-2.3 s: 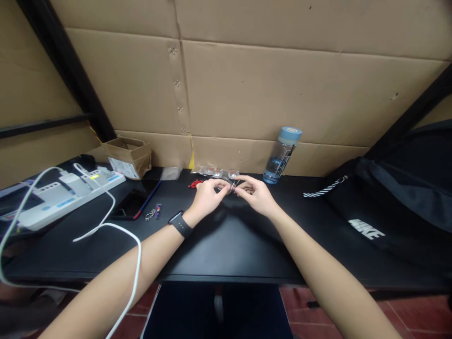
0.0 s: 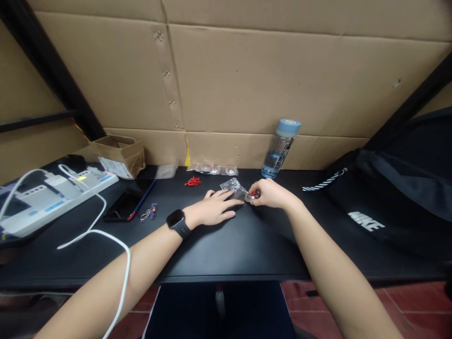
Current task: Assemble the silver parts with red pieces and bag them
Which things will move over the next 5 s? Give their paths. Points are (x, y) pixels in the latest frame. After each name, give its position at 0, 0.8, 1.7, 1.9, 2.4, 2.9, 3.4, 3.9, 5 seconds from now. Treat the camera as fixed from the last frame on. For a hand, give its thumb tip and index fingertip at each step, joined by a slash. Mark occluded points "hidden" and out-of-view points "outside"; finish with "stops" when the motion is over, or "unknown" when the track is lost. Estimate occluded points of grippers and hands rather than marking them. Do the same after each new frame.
silver disc assembly with red pieces: (249, 197) (243, 198) (237, 190) (235, 189) (234, 185) (232, 186) (231, 187) (233, 190) (227, 183)
small clear plastic bag: (234, 189) (234, 189) (234, 191) (234, 190) (235, 192) (233, 192) (231, 187) (233, 190) (227, 184)
left hand: (236, 213)/(243, 203) (236, 215)/(244, 206) (235, 217)/(244, 207) (233, 215)/(242, 207) (227, 212)/(237, 207) (224, 195)/(230, 186) (222, 188)/(221, 195) (229, 190)/(232, 184) (221, 187)/(223, 186)
right hand: (253, 203)/(250, 199) (249, 201)/(245, 197) (237, 194)/(243, 189) (236, 193)/(244, 189) (235, 192)/(243, 188) (240, 198)/(240, 191) (241, 189)/(241, 194) (241, 190)/(243, 191) (234, 186)/(231, 181)

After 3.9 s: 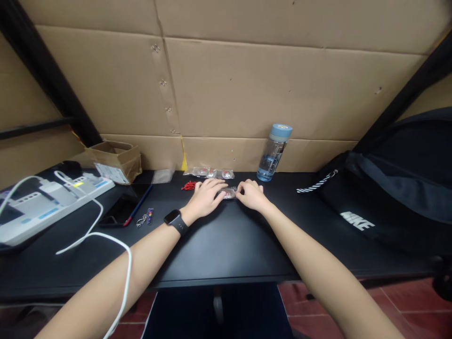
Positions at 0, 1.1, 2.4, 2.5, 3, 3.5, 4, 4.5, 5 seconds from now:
silver disc assembly with red pieces: (229, 193) (222, 186) (219, 170) (218, 171) (227, 173) stops
small clear plastic bag: (229, 193) (222, 187) (217, 171) (217, 172) (226, 173) stops
silver metal disc: hidden hidden hidden hidden (253, 187) (253, 188) (253, 189) (253, 188) (234, 189)
small red plastic piece: hidden hidden hidden hidden hidden hidden (194, 184) (207, 188) (214, 189)
left hand: (225, 193)/(228, 187) (217, 191)/(219, 190) (161, 166)/(162, 165) (160, 169)/(162, 167) (171, 183)/(172, 180) (188, 188)/(190, 188) (192, 185)/(195, 181) (204, 189)/(206, 190) (212, 190)/(215, 190)
right hand: (237, 193)/(239, 194) (230, 189)/(227, 184) (221, 171)/(218, 167) (221, 171)/(220, 167) (250, 188)/(245, 178) (256, 194)/(250, 186) (257, 193)/(251, 186) (257, 193)/(253, 185) (237, 198)/(232, 183)

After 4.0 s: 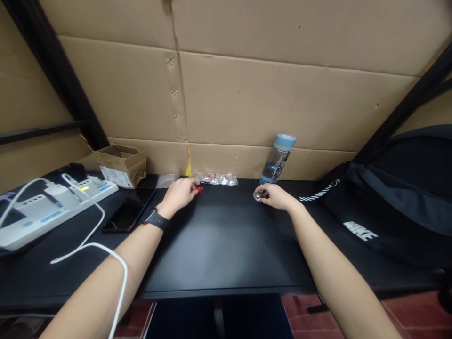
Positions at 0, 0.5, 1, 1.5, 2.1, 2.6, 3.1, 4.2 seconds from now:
silver metal disc: (257, 196) (257, 196) (239, 196) (231, 198) (230, 197) (230, 197) (228, 196) (232, 201)
small red plastic piece: (198, 189) (212, 194) (219, 196) (228, 197) (229, 200) (229, 198) (228, 196) (227, 201)
left hand: (197, 191)/(199, 186) (209, 196)/(210, 196) (218, 196)/(220, 197) (226, 198)/(226, 197) (229, 200)/(229, 201) (228, 197)/(228, 197) (227, 195)/(228, 196) (234, 213)/(233, 194)
right hand: (261, 200)/(255, 193) (261, 201)/(256, 192) (242, 205)/(237, 190) (234, 208)/(230, 190) (232, 209)/(229, 191) (232, 209)/(230, 190) (230, 203)/(232, 197) (232, 203)/(233, 205)

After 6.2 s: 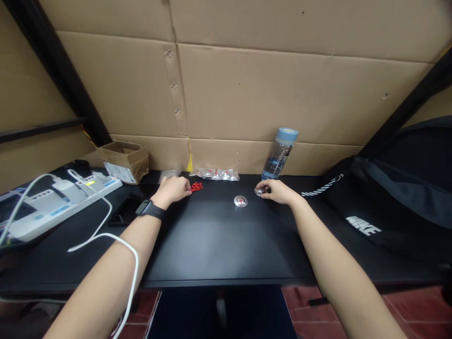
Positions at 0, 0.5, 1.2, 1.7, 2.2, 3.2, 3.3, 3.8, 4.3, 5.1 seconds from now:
silver metal disc: (259, 190) (258, 182) (230, 191) (230, 191) (230, 190) (230, 190) (230, 190) (230, 195) stops
small red plastic piece: (191, 188) (192, 184) (228, 192) (228, 192) (228, 192) (228, 192) (228, 192) (226, 194) (230, 196) (235, 195)
left hand: (191, 191)/(189, 191) (189, 185)/(192, 183) (228, 192)/(228, 193) (229, 194)/(229, 190) (229, 193)/(229, 192) (227, 192)/(229, 192) (227, 193)/(229, 193) (229, 195)/(228, 186) (229, 197)/(229, 189) (232, 203)/(234, 192)
right hand: (262, 196)/(256, 190) (258, 189)/(255, 177) (232, 200)/(229, 180) (231, 202)/(228, 181) (231, 200)/(231, 181) (230, 202)/(231, 181) (229, 202)/(232, 181) (234, 199)/(230, 195) (237, 200)/(234, 202) (240, 196)/(242, 202)

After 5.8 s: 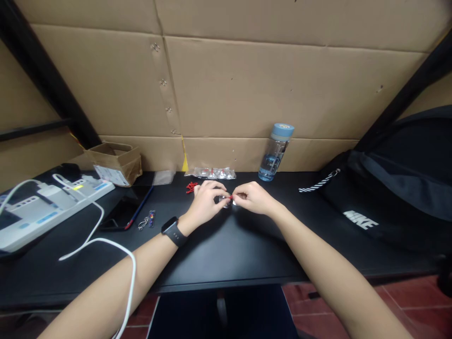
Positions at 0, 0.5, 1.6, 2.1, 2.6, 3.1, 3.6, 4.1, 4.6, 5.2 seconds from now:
silver metal disc: (236, 202) (234, 199) (232, 196) (230, 195) (228, 196) (227, 198) stops
small red plastic piece: (230, 197) (222, 198) (222, 193) (223, 192) (223, 197) (224, 197) (220, 198) stops
small clear plastic bag: hidden hidden (163, 177) (163, 177) (163, 177) (163, 177) (163, 177) (163, 177) (163, 177) (155, 154)
left hand: (229, 199)/(229, 199) (222, 199)/(222, 201) (222, 195)/(222, 197) (222, 193)/(222, 194) (225, 198)/(224, 198) (224, 197)/(224, 199) (185, 172)/(186, 169) (172, 179)/(167, 174) (166, 180)/(166, 178) (151, 158)/(152, 153)
right hand: (237, 197)/(238, 203) (238, 200)/(237, 199) (238, 192)/(236, 194) (231, 194)/(231, 194) (231, 198)/(226, 190) (228, 208)/(223, 192) (227, 204)/(223, 191) stops

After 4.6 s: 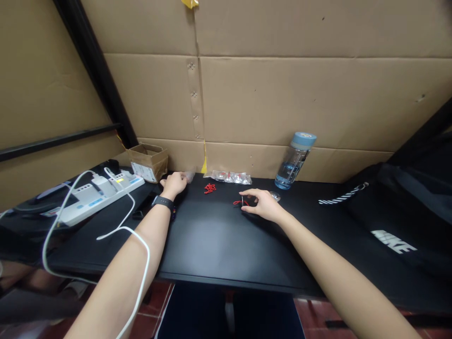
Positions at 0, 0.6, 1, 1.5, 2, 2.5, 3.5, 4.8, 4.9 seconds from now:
silver metal disc: (242, 201) (242, 200) (265, 185) (266, 196) (260, 208) (255, 206) (245, 196) stops
small red plastic piece: (246, 202) (246, 201) (269, 187) (272, 196) (263, 207) (260, 205) (247, 196) stops
silver metal disc: (242, 201) (242, 200) (264, 185) (265, 196) (258, 209) (254, 206) (244, 196) stops
small red plastic piece: (237, 202) (237, 202) (258, 186) (268, 195) hidden hidden hidden hidden hidden
small clear plastic bag: (186, 177) (184, 156) (246, 195) (255, 199) (251, 198) (249, 197) (244, 199) (249, 202) (248, 202)
left hand: (187, 180)/(187, 178) (178, 159)/(179, 155) (237, 200)/(245, 199) (239, 218)/(254, 216) (248, 223)/(258, 216) (248, 223)/(258, 215) (245, 226)/(256, 217) (243, 229)/(253, 210) (243, 229)/(253, 210)
right hand: (243, 208)/(239, 195) (242, 208)/(239, 195) (262, 191)/(264, 181) (267, 203)/(264, 197) (260, 214)/(261, 210) (261, 211)/(256, 208) (249, 198)/(254, 198) unknown

